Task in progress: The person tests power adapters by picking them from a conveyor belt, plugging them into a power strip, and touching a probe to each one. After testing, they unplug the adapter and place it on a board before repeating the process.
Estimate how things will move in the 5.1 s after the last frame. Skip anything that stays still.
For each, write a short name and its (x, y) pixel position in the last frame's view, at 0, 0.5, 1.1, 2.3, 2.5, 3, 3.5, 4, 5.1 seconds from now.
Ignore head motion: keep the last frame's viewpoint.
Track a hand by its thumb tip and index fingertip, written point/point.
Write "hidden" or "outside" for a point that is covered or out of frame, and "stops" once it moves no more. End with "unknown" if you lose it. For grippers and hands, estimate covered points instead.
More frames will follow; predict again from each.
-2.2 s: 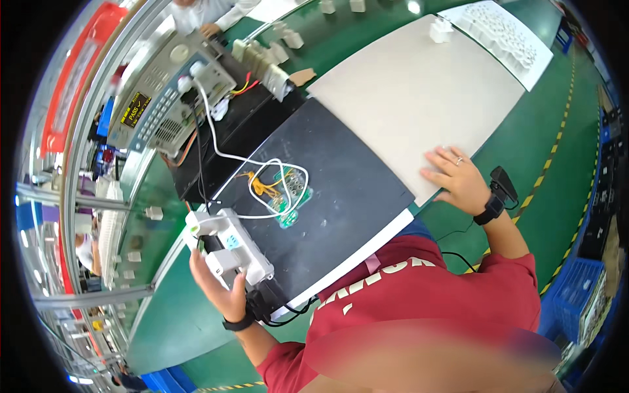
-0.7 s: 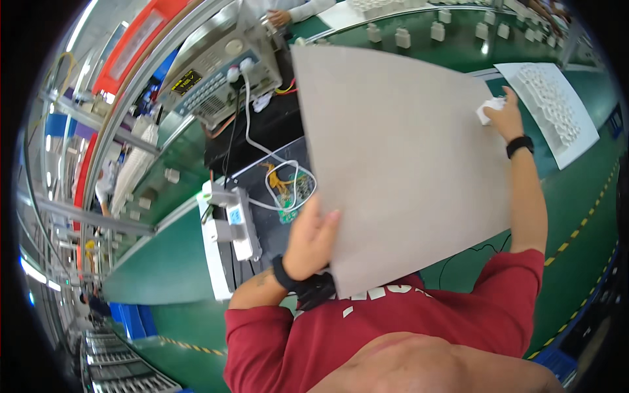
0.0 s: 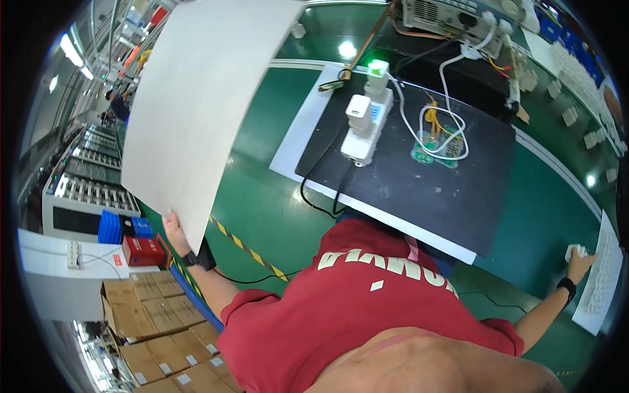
large beige cardboard sheet: (197, 108) (232, 141) (257, 128) (264, 85) (259, 77) (272, 64) (306, 51) (324, 44) (338, 40)
left hand: (171, 211)/(172, 204) (267, 158)/(269, 152) (284, 197)/(269, 158) (308, 136)/(303, 115) (307, 129)/(305, 107) (343, 82)/(352, 70) (339, 74)/(336, 61) (337, 72)/(338, 57) (340, 76)/(339, 68)
right hand: (577, 247)/(595, 251) (579, 244)/(597, 254) (578, 246)/(596, 255) (538, 219)/(558, 173) (449, 162)/(444, 131) (405, 166)/(391, 120) (468, 190)/(452, 133) (488, 212)/(476, 149) (487, 212)/(476, 148)

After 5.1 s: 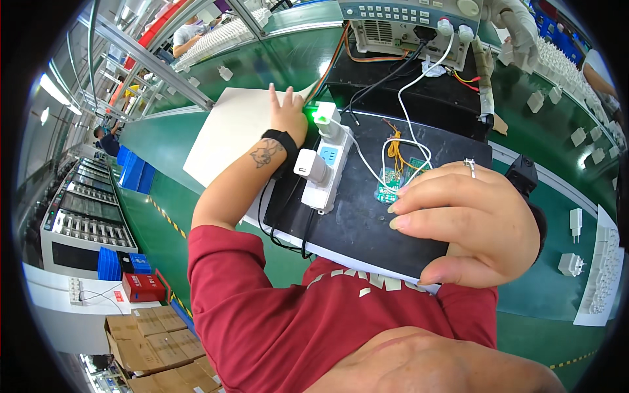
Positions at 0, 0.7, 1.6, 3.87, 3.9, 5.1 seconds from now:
large beige cardboard sheet: (234, 128) (243, 153) (259, 146) stops
white USB power adapter: (326, 116) (326, 116) (326, 116) (339, 113) (338, 114) (288, 87)
green LED probe on white cable: (321, 119) (321, 119) (321, 119) (305, 120) (302, 137) (306, 173)
small connector board with red and orange wires: hidden (289, 75) (391, 54) (424, 83) stops
left hand: (300, 116)/(299, 106) (283, 79)/(279, 84) (386, 51)/(389, 48) (338, 136)/(339, 103) (338, 134)/(339, 101) (282, 91)/(290, 71)
right hand: (422, 289)/(407, 222) (439, 285)/(428, 222) (459, 302)/(458, 273) (303, 131)/(307, 126) (303, 143)/(306, 137) (316, 176)/(326, 130)

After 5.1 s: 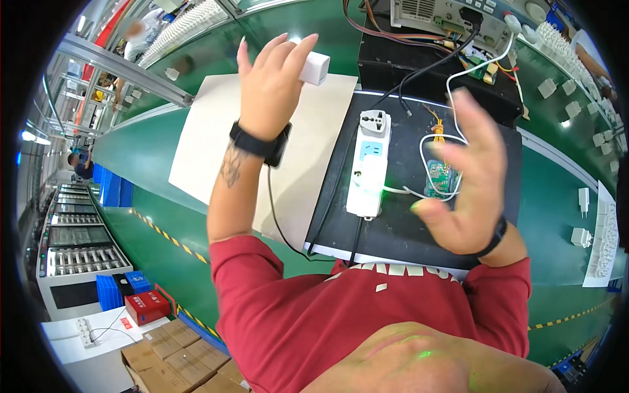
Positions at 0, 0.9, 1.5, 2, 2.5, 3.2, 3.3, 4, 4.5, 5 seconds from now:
large beige cardboard sheet: (275, 157) (275, 157) (275, 157) (275, 157) (275, 157) (265, 130) (260, 149) (223, 172) (219, 166) (215, 167)
white USB power adapter: (313, 68) (234, 105) (195, 181) (202, 188) (222, 205) (230, 186) (221, 210) (200, 231) (193, 220) hidden
left hand: (301, 73)/(316, 46) (244, 110)/(223, 101) (195, 173)/(203, 180) (195, 181)/(204, 180) (209, 197)/(223, 193) (220, 174)/(230, 174) (213, 199)/(222, 199) (192, 223)/(201, 226) (193, 217)/(190, 219) (255, 95)/(264, 91)
right hand: (419, 205)/(434, 143) (560, 200)/(583, 148) (567, 181)/(579, 135) (583, 178)/(590, 135) (611, 180)/(609, 145) (584, 182)/(586, 141) (583, 181)/(584, 143) (580, 179)/(581, 146) (570, 169)/(567, 133) (573, 177)/(574, 140)

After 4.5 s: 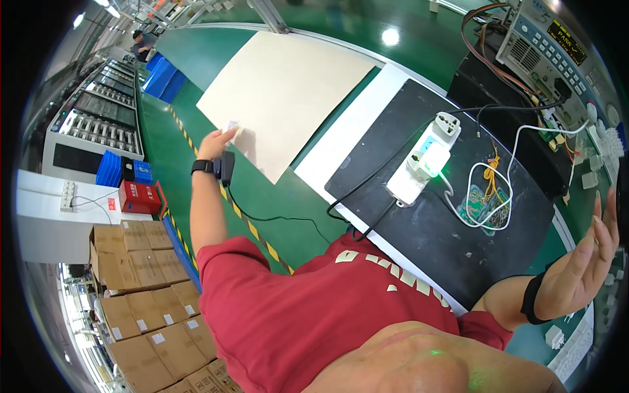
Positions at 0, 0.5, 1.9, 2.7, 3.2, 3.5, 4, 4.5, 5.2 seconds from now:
large beige cardboard sheet: (283, 96) (281, 93) (274, 99) (292, 106) (282, 103) (284, 100) (293, 96) stops
white USB power adapter: (233, 131) hidden (230, 147) (216, 124) (349, 46) (354, 55) (365, 71) stops
left hand: (234, 129)/(230, 130) (351, 51)/(360, 52) (225, 136)/(233, 136) (221, 133)/(212, 111) (357, 68)/(364, 66) (364, 76)/(365, 76) (379, 178)/(436, 119) (412, 183)/(441, 147) (406, 65)/(428, 66)
right hand: (589, 243)/(598, 211) (589, 250)/(601, 219) (603, 264)/(613, 232) (593, 253)/(603, 220) (589, 263)/(603, 238) (592, 259)/(607, 227) (520, 198)/(525, 176) (578, 190)/(581, 186) (584, 174)/(594, 177)

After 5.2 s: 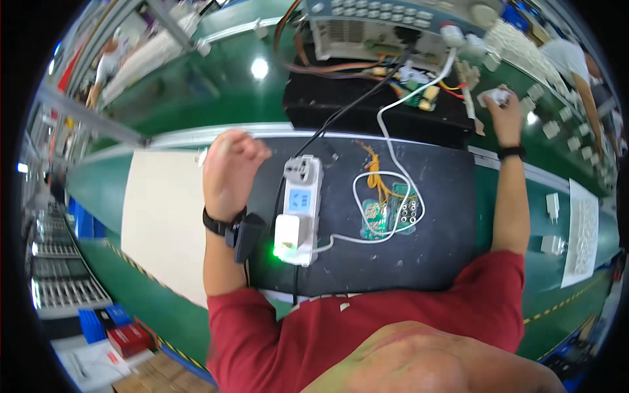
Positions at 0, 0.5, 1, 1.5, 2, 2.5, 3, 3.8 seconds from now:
white USB power adapter: (288, 234) (288, 234) (288, 234) (288, 234) (293, 229) (297, 225) (301, 226) (188, 154)
white USB power adapter: (494, 97) (232, 162) (286, 147) (297, 153) stops
green LED probe on white cable: (287, 252) (287, 252) (287, 252) (294, 237) (296, 235) (314, 128) (323, 139) (300, 147)
black cable with metal plug: hidden hidden (316, 144) (333, 158) stops
left hand: (219, 154)/(241, 135) (219, 147)/(265, 141) (302, 170)/(293, 127) (264, 178)/(248, 133) (296, 239)/(295, 209) (301, 243)/(300, 209) (305, 238)/(307, 197) (177, 148)/(184, 141)
right hand: (484, 92)/(498, 85) (263, 177)/(243, 176) (336, 160)/(315, 154) (297, 251)/(285, 229) (300, 241)/(287, 236) (277, 155)/(279, 141) (290, 158)/(288, 150) (545, 100)/(549, 66)

